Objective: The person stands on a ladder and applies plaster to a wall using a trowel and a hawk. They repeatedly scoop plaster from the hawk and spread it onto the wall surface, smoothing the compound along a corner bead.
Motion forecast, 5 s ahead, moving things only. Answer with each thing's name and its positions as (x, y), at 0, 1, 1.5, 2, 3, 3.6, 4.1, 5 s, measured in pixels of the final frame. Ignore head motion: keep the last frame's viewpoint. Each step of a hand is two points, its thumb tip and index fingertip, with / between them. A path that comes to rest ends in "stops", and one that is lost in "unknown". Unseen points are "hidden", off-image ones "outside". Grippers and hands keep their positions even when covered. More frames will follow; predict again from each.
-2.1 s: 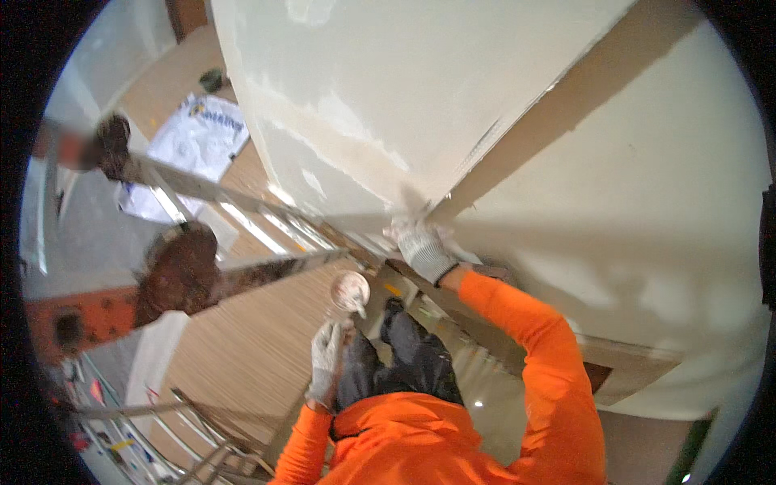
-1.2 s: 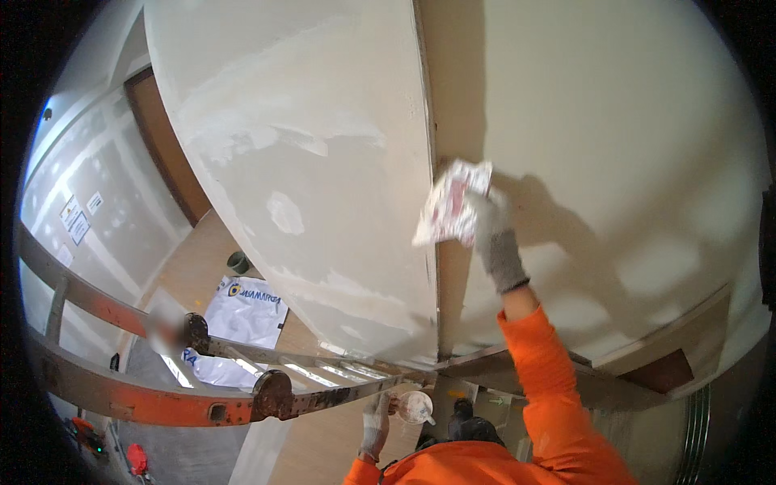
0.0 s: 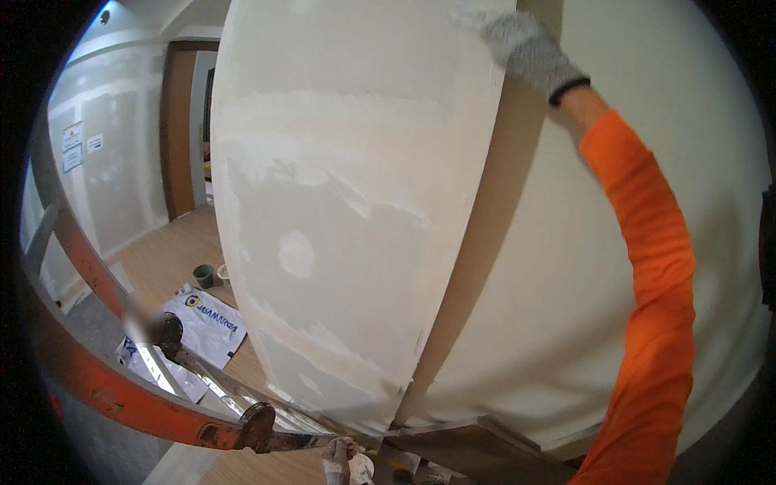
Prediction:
wide pink plaster-covered spreader: (481, 24) (455, 129) (423, 273) (402, 353) (408, 401) (412, 429) (381, 447) (395, 395)
left hand: (338, 442)/(349, 447) (352, 433)/(349, 424) (342, 424)/(351, 425) (346, 464)/(355, 464) (331, 477)/(338, 482) (403, 465)/(396, 455) (387, 457)/(386, 452) (420, 391)/(400, 396)
right hand: (487, 37)/(471, 21) (456, 142)/(449, 128) unknown

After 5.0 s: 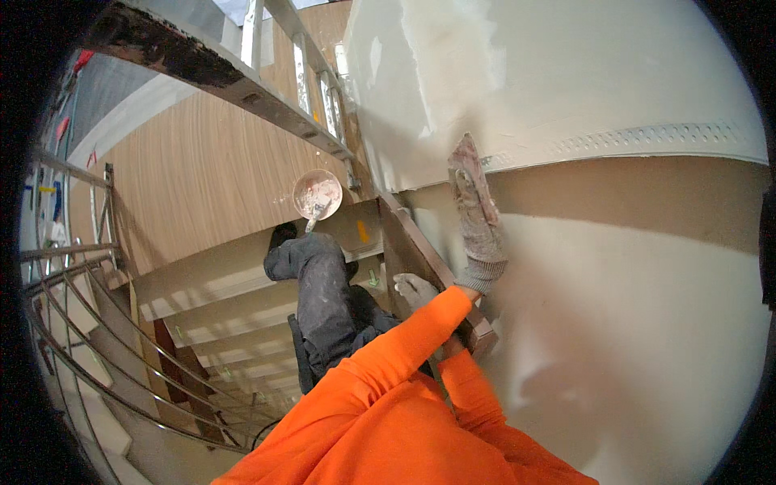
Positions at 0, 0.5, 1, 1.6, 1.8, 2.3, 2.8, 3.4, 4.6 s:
wide pink plaster-covered spreader: (469, 176) (512, 196) (416, 199) (458, 175) (478, 157) (434, 112) (517, 153) (419, 158) (320, 223)
left hand: (498, 216)/(473, 186) (528, 236)/(505, 198) (428, 243)/(415, 210) (467, 205)/(469, 184) (478, 188)/(485, 159) (446, 154)/(453, 139) (510, 143)/(509, 127) (423, 170)/(417, 153) (305, 226)/(315, 222)
right hand: (402, 283)/(399, 279) (396, 288)/(396, 285) (401, 291)/(404, 287) (397, 289)/(398, 283) (399, 289)/(399, 282) (400, 289)/(401, 283) (398, 287)/(399, 281) (399, 289)/(399, 281) (384, 276)/(383, 273)

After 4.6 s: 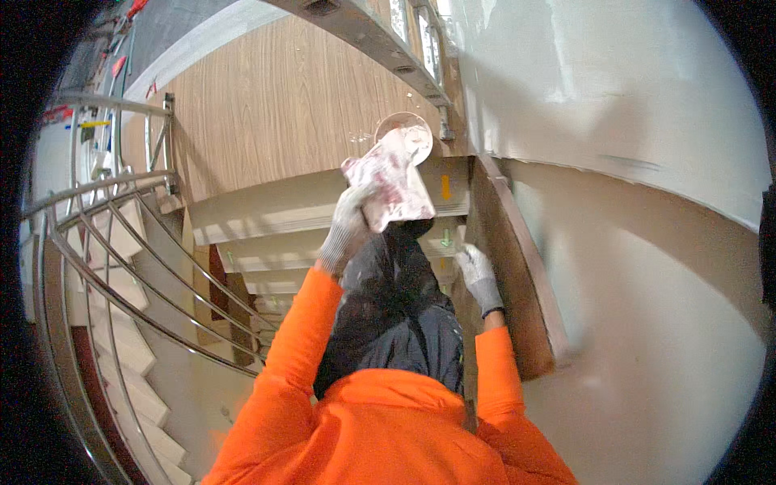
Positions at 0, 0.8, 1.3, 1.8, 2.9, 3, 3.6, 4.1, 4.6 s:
wide pink plaster-covered spreader: (390, 182) (352, 153) (365, 150) (365, 144) (383, 156) (383, 157) (377, 158) (357, 159) (374, 150)
small metal putty knife: hidden (396, 152) (403, 127) (392, 139) (403, 139) (403, 140) (407, 137) (416, 140) (404, 122)
left hand: (371, 184)/(383, 180) (351, 165)/(342, 146) (381, 170)/(370, 151) (379, 158)/(366, 146) (368, 146)/(380, 142) (370, 146)/(382, 141) (365, 148)/(378, 140) (344, 154)/(357, 146) (372, 160)/(370, 146)
right hand: (458, 251)/(458, 246) (390, 166)/(410, 148) (402, 142)/(408, 136) (392, 150)/(394, 150) (420, 162)/(416, 153) (421, 162)/(415, 153) (425, 159)/(418, 144) (429, 164)/(427, 152) (405, 134)/(408, 129)

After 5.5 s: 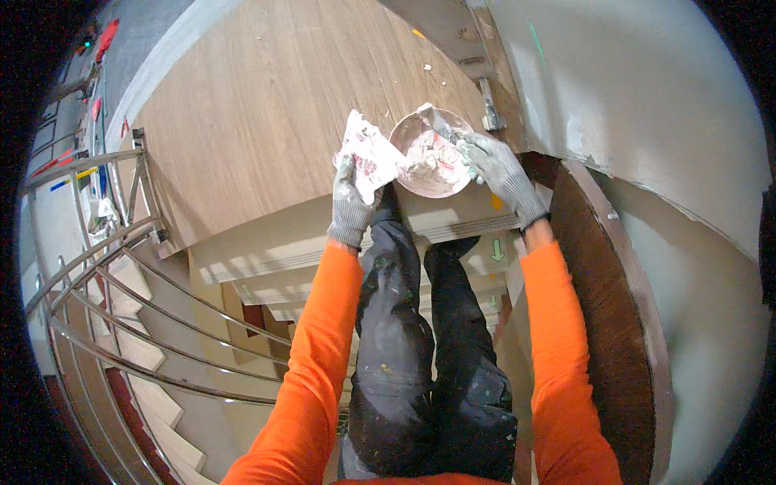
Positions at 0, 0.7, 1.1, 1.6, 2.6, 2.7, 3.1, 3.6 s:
wide pink plaster-covered spreader: (367, 156) (400, 208) (399, 230) (408, 242) (408, 215) (395, 201) (342, 194) (361, 198)
small metal putty knife: (446, 129) (446, 160) (453, 169) (445, 218) (424, 180) (417, 189) (418, 202) (456, 154)
left hand: (371, 166)/(369, 147) (380, 181)/(402, 169) (369, 200)/(393, 179) (390, 204)/(406, 189) (372, 195)/(397, 165) (370, 193)/(389, 165) (325, 197)/(354, 175) (347, 226)/(335, 203)
right hand: (466, 157)/(460, 144) (468, 187)/(464, 167) (485, 190)/(476, 170) (475, 232)/(443, 227) (433, 229)/(439, 178) (433, 236)/(436, 187) (440, 236)/(440, 205) (457, 178)/(460, 153)

